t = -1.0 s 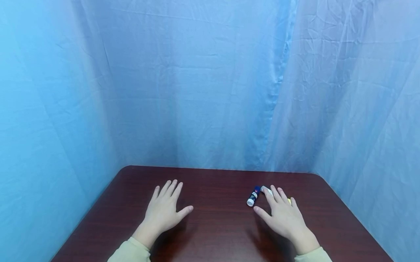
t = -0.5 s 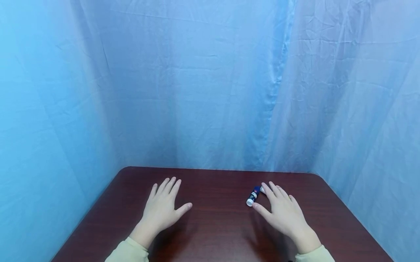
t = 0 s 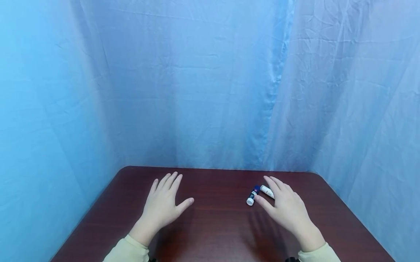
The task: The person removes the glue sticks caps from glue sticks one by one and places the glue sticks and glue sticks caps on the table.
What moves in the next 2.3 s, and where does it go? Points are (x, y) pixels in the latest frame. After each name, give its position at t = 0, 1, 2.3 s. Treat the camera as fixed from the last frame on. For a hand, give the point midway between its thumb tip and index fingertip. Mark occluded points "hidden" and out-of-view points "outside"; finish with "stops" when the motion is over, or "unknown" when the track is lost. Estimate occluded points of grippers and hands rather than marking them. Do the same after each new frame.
left hand: (188, 186) (197, 183) (217, 189)
right hand: (261, 186) (275, 181) (287, 198)

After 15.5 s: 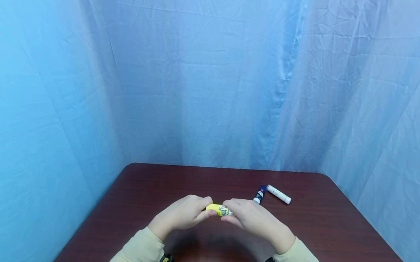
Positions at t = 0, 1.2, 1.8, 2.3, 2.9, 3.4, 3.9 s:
left hand: (212, 213) (219, 203) (216, 204) (212, 201) (212, 199) (212, 197) unknown

